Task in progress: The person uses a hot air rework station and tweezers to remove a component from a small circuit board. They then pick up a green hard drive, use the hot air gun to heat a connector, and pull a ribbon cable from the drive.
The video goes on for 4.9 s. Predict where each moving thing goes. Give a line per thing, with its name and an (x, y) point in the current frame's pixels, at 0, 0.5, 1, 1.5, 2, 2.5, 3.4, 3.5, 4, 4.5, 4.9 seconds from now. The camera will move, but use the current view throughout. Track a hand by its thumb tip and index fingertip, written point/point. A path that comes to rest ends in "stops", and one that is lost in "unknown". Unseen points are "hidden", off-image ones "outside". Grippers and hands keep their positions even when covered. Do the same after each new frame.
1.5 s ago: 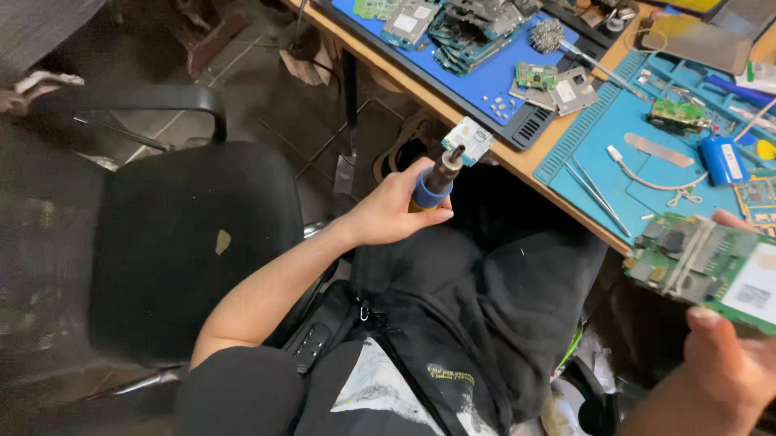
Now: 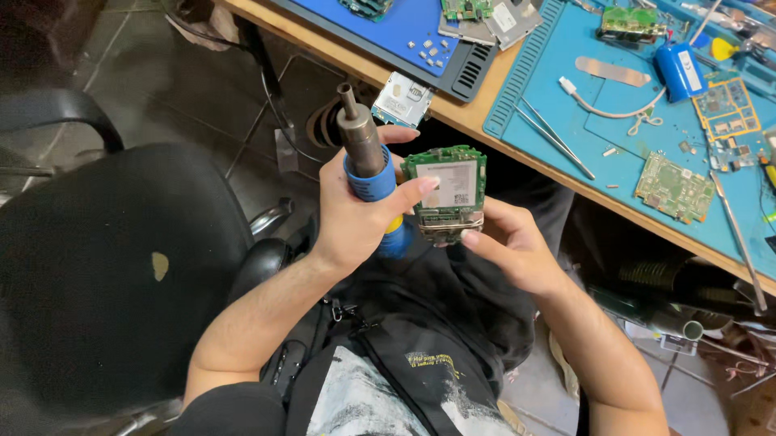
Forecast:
blue and yellow hot air gun: (372, 179) (366, 181) (367, 176) (362, 189) (359, 186) (370, 187) (396, 193) (393, 193) (372, 177) (332, 160) (346, 163)
green circuit board with white label: (447, 194) (446, 190) (443, 202) (427, 222) (422, 214) (426, 213) (443, 226) (442, 227) (424, 218) (400, 183) (410, 191)
green circuit board with white label: (444, 193) (441, 193) (436, 205) (422, 224) (419, 215) (423, 214) (440, 227) (438, 228) hidden hidden hidden
white rubber band: (451, 223) (449, 224) (453, 242) (441, 258) (438, 254) (436, 254) (438, 264) (440, 266) (430, 260) (427, 239) (434, 245)
left hand: (433, 179)/(412, 138) (429, 186)/(404, 142) (411, 214)/(414, 109) (390, 246)/(427, 108) (391, 231)/(425, 113) (402, 230)/(433, 124) (425, 224)/(460, 153) (423, 223)/(461, 157) (400, 207)/(447, 144) (372, 185)/(405, 108) (382, 184)/(413, 115)
right hand: (465, 235)/(445, 217) (465, 235)/(451, 216) (474, 246)/(445, 224) (462, 260)/(436, 240) (466, 259)/(441, 226) (455, 254)/(470, 242) (463, 255)/(464, 248) (470, 251)/(469, 249) (473, 250)/(467, 245) (460, 235)/(460, 237) (467, 251)/(465, 255)

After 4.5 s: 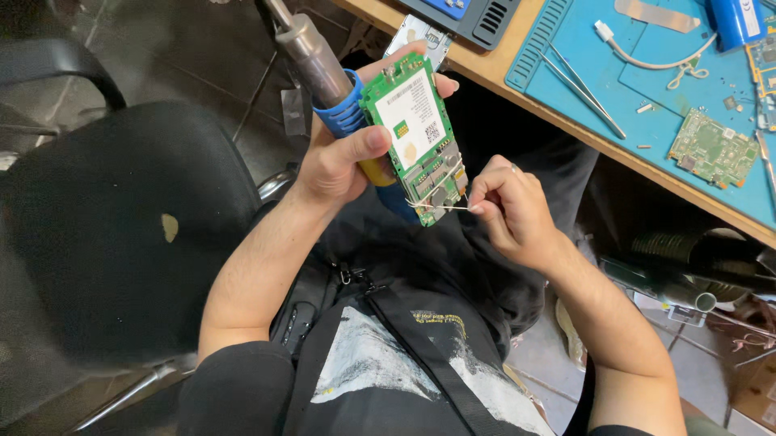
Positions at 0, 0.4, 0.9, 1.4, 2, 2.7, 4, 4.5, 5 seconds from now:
blue and yellow hot air gun: (342, 111) (357, 114) (358, 110) (370, 120) (389, 137) (367, 130) (359, 114) (358, 114) (400, 136)
green circuit board with white label: (416, 138) (426, 146) (431, 151) (438, 160) (454, 170) (441, 168) (430, 142) (423, 137) (451, 162)
green circuit board with white label: hidden hidden hidden hidden (449, 173) (438, 169) (425, 145) (418, 140) (445, 164)
white rubber band: (441, 202) (448, 208) (455, 223) (456, 222) (466, 236) (465, 221) (459, 203) (445, 190) (454, 220)
left hand: (386, 138)/(422, 52) (397, 136)/(431, 61) (397, 128)/(436, 64) (411, 139)/(444, 74) (440, 161)/(461, 85) (419, 151)/(440, 77) (421, 118)/(425, 70) (411, 121)/(420, 67) (452, 149)/(456, 91)
right hand: (477, 198)/(476, 201) (483, 215)/(480, 220) (484, 228)/(496, 242) (474, 253)/(495, 226) (471, 247)/(479, 249) (476, 251)/(464, 249) (452, 230)/(459, 236) (453, 239)/(473, 224) (459, 219)/(463, 212)

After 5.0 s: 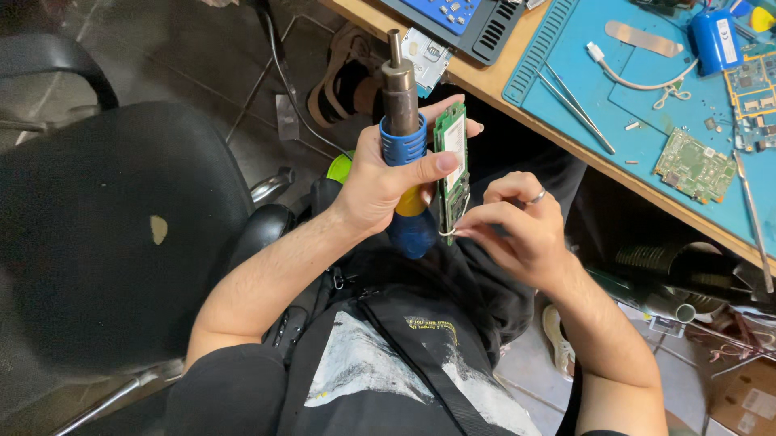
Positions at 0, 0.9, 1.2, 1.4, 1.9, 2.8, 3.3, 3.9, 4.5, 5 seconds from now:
blue and yellow hot air gun: (404, 143) (348, 105) (355, 109) (365, 114) (402, 147) (368, 135) (370, 135) (366, 128) stops
green circuit board with white label: (453, 170) (409, 135) (414, 144) (425, 151) (452, 168) (639, 153) (640, 181) (571, 133) (563, 132) (566, 130)
green circuit board with white label: (447, 172) (405, 138) (410, 146) (421, 153) (445, 170) (427, 147) (428, 148) (420, 144) stops
white rubber band: (453, 226) (483, 181) (604, 120) (628, 96) (644, 92) stops
left hand: (455, 157)/(459, 101) (398, 107)/(413, 70) (405, 118)/(414, 69) (415, 126)/(426, 79) (455, 167)/(457, 96) (421, 153)/(425, 80) (424, 154)/(426, 84) (418, 148)/(420, 80) stops
right hand: (459, 226)/(463, 220) (497, 157)/(501, 163) (624, 99)/(627, 112) (662, 81)/(664, 84) (434, 240)/(470, 151) (665, 218)/(568, 145) (677, 254)/(567, 175) (530, 179)/(624, 120) (521, 174)/(622, 121) (525, 168)/(625, 119)

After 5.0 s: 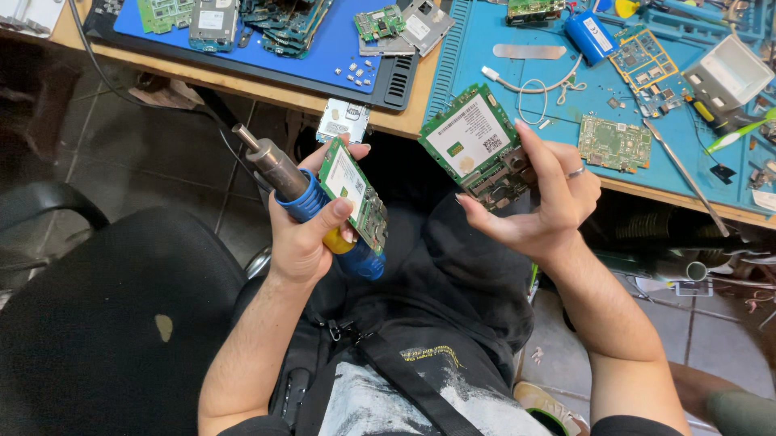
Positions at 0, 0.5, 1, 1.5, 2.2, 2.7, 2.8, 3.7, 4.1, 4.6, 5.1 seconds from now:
blue and yellow hot air gun: (303, 200) (302, 200) (299, 198) (299, 198) (299, 198) (301, 199) (302, 199) (302, 199) (304, 201) (300, 200) (282, 196)
green circuit board with white label: (480, 150) (471, 160) (534, 187) (575, 145) (576, 188) (551, 224) (550, 223) (553, 223) (552, 209) (503, 175) (452, 94)
green circuit board with white label: (353, 195) (352, 195) (352, 195) (352, 194) (353, 196) (354, 197) (354, 196) (355, 197) (356, 198) (351, 197) (331, 194)
left hand: (348, 202)/(342, 142) (346, 199)/(342, 140) (343, 198)/(339, 142) (341, 198)/(337, 143) (341, 201)/(337, 145) (343, 201)/(338, 145) (344, 202)/(337, 144) (345, 205)/(340, 144) (348, 205)/(342, 145) (347, 203)/(340, 144) (332, 194)/(322, 132)
right hand: (460, 190)/(523, 129) (476, 207)/(551, 113) (593, 199)/(579, 92) (618, 167)/(638, 48) (641, 165)/(538, 140) (613, 198)/(514, 161) (612, 194)/(502, 177) (616, 195)/(508, 169) (610, 180)/(513, 157) (536, 169)/(491, 123) (464, 129)/(507, 33)

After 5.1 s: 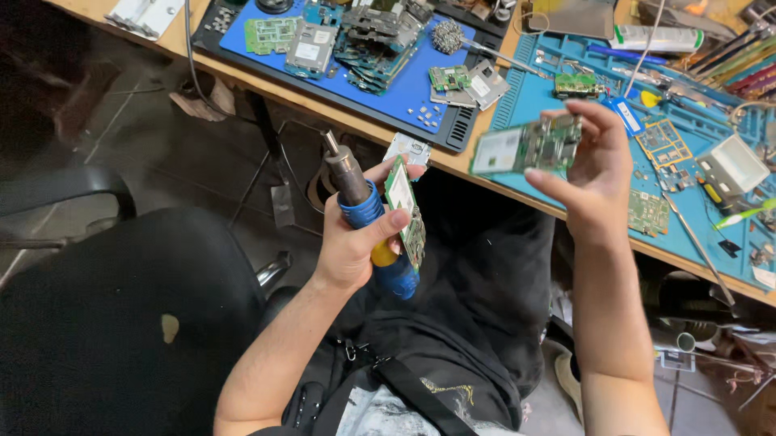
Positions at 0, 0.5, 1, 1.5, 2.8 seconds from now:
blue and yellow hot air gun: (361, 208) (350, 204) (353, 205) (352, 202) (396, 231)
green circuit board with white label: (527, 145) outside outside outside hidden
green circuit board with white label: (405, 213) (393, 210) (394, 213) (396, 209) (485, 233)
left hand: (411, 213)/(403, 160) (395, 206)/(393, 154) (396, 206)/(393, 154) (394, 206)/(395, 148) (444, 241)/(431, 178)
right hand: (522, 176)/(570, 106) (429, 21)/outside (411, 11)/outside (453, 61)/(451, 48) (540, 267)/(454, 262)

